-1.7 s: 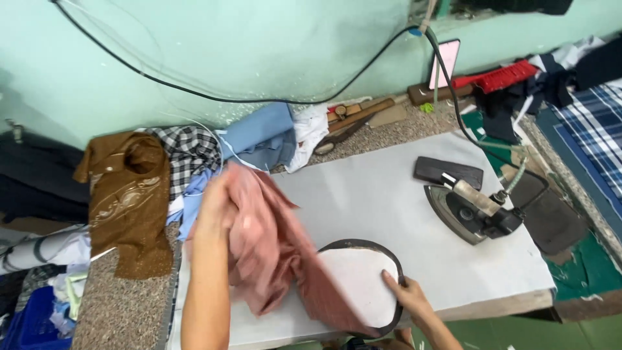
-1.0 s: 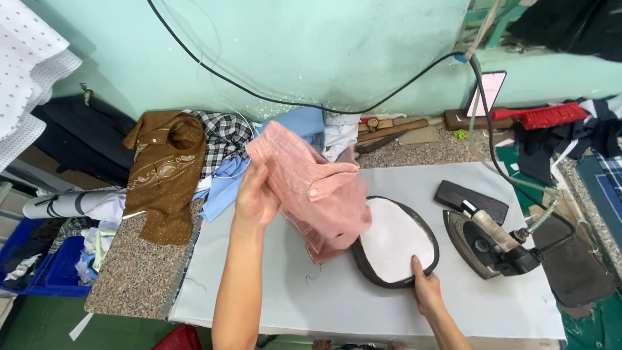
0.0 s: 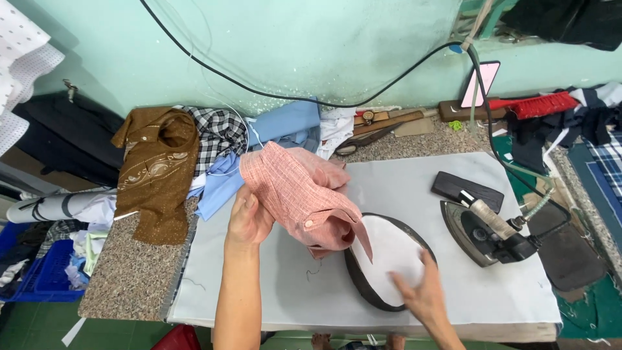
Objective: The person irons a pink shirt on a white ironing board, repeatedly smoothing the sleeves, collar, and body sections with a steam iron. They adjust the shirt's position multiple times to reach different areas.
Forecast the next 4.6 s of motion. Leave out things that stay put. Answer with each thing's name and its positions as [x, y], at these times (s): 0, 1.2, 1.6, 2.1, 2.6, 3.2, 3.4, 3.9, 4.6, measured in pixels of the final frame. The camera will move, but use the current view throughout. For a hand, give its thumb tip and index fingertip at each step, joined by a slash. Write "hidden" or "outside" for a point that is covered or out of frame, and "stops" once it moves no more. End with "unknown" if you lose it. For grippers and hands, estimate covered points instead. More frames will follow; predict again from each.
pink shirt: [301, 199] [319, 255] [312, 244] stops
round white pressing pad with dark rim: [391, 261] [411, 266] stops
steam iron: [486, 232] [486, 232] [486, 232] [486, 232] [486, 232] [486, 232] [482, 231] [415, 270] [380, 261]
left hand: [253, 197]/[272, 167] [306, 179]/[291, 168] [353, 227]/[331, 203] [343, 271]/[342, 274] [381, 246]/[376, 223] [456, 336]/[461, 311] [419, 293]/[420, 280] [384, 265]/[393, 236] [357, 281]/[362, 230]
right hand: [391, 274]/[425, 251] [420, 230]/[420, 223] [415, 244]/[412, 227] [385, 307]/[393, 278] [390, 269]/[405, 249] [512, 241]/[508, 225] [471, 212]/[482, 212] [413, 245]/[435, 249] [371, 235]/[390, 248]

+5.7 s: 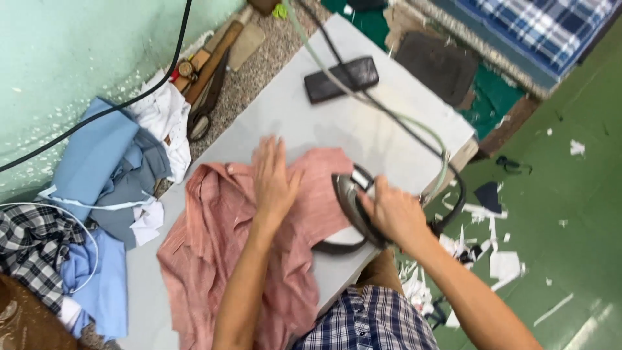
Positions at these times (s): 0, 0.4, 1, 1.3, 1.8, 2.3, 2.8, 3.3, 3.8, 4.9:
pink shirt: [248, 248] [248, 248] [248, 248] [248, 248] [248, 248] [251, 259] [248, 267] stops
steam iron: [369, 206] [429, 182] [407, 115] [407, 118] [420, 114] [420, 114] [420, 114] [410, 122] [411, 128] [403, 122]
black rectangular block: [341, 80] [342, 77] [345, 166] [330, 113] [326, 105] [326, 105] [326, 105] [326, 105] [326, 105] [335, 169]
left hand: [303, 170]/[282, 139] [330, 100]/[337, 76] [362, 197]/[343, 180] [345, 139]/[326, 121] [334, 267]/[329, 258] [281, 287]/[306, 298] [360, 234]/[328, 216] [370, 201]/[337, 186] [386, 168]/[363, 148] [355, 183]/[331, 169]
right hand: [356, 198]/[376, 198] [418, 174]/[428, 159] [388, 110]/[401, 100] [389, 113]/[403, 101] [404, 169]/[397, 136] [356, 284]/[330, 250] [344, 166]/[336, 138] [395, 112]/[395, 96] [390, 117]/[400, 110] [384, 119]/[388, 103]

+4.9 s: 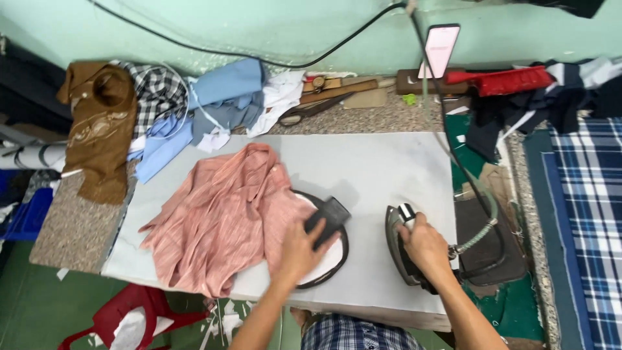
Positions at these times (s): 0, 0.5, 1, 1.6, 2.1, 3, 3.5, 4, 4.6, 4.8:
steam iron: [413, 247] [411, 246] [310, 249] [301, 238] [317, 229] [392, 259] [391, 240] [372, 203] [367, 208] [367, 208]
black rectangular block: [326, 222] [302, 278] [255, 280] [271, 278] [279, 274] [340, 218] [381, 147] stops
left hand: [330, 245]/[325, 220] [307, 300]/[300, 275] [257, 301]/[253, 278] [269, 300]/[270, 276] [277, 295]/[276, 270] [344, 238]/[339, 215] [320, 205]/[318, 189] [254, 284]/[256, 275] [275, 278]/[279, 281] [277, 278]/[279, 285]
right hand: [399, 229]/[416, 223] [434, 266]/[432, 235] [304, 232]/[325, 234] [297, 212]/[315, 224] [314, 200]/[333, 213] [381, 242]/[398, 241] [377, 229]/[394, 222] [375, 234]/[386, 202] [329, 235]/[337, 232] [323, 233]/[334, 231]

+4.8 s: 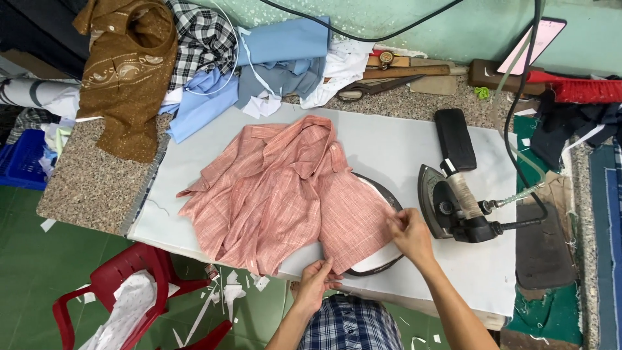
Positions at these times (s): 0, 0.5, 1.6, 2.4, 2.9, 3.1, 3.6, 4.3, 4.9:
steam iron: [455, 204] [455, 204] [455, 204] [455, 204] [442, 248] [441, 283] [356, 234] [362, 219] [372, 218]
left hand: [333, 260]/[333, 267] [347, 293]/[348, 302] [337, 272]/[333, 262] [381, 237]/[381, 207] [398, 326]/[415, 300] [335, 232]/[343, 209] [332, 232]/[359, 187] [328, 236]/[355, 184] [327, 236]/[354, 183]
right hand: [388, 221]/[399, 220] [417, 258]/[424, 252] [376, 212]/[389, 190] [436, 191]/[446, 178] [433, 231]/[451, 232] [439, 267]/[454, 274] [355, 215]/[370, 228] [368, 197]/[378, 214] [380, 194]/[388, 212]

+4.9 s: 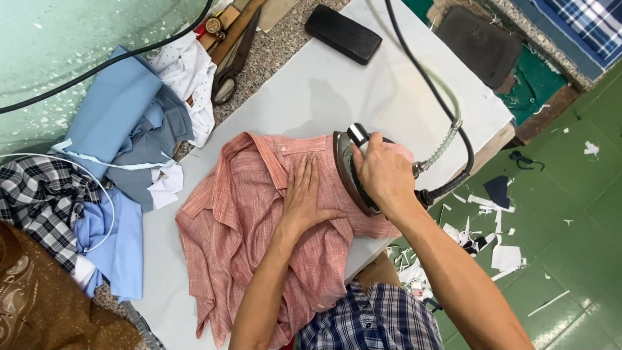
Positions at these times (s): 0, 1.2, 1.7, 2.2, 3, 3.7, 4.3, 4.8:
pink shirt: [274, 233] [274, 233] [274, 233] [283, 224] [270, 315] [310, 297] [309, 243] [302, 241]
steam iron: [364, 173] [442, 110] [421, 79] stops
left hand: [345, 221]/[316, 160] [403, 152]/[354, 143] [331, 137]/[286, 130] [233, 168]/[214, 163] [228, 325]/[235, 338] [249, 288]/[222, 298] [298, 160]/[298, 175] [352, 174]/[359, 156]
right hand: [350, 150]/[371, 155] [427, 94]/[438, 84] [394, 126]/[388, 109] [403, 163]/[412, 166] [382, 254]/[388, 261] [488, 263]/[473, 254] [447, 200]/[442, 204] [449, 203]/[445, 208]

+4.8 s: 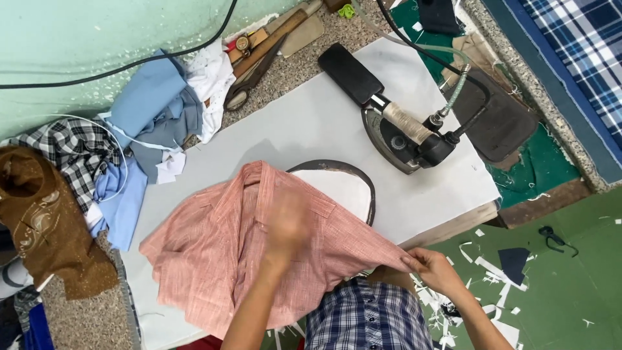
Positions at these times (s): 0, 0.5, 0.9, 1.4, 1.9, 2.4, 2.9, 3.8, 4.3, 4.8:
steam iron: [404, 137] [404, 137] [403, 134] [372, 171] [315, 190] [324, 201] [327, 209] [357, 210] [425, 174] [428, 171]
left hand: [298, 206]/[308, 192] [351, 230]/[345, 200] [391, 252]/[378, 216] [304, 233]/[279, 215] [318, 224]/[277, 185] [319, 238]/[275, 186] [319, 244]/[277, 188] [315, 225]/[270, 188] [354, 185]/[323, 165] [270, 173]/[235, 167]
right hand: [405, 260]/[402, 263] [411, 246]/[411, 243] [428, 148]/[422, 131] [354, 166]/[362, 139] [290, 183]/[314, 175] [301, 187]/[323, 185] [308, 199]/[328, 197] [341, 206]/[359, 197] [407, 160]/[426, 154] [399, 214]/[404, 190]

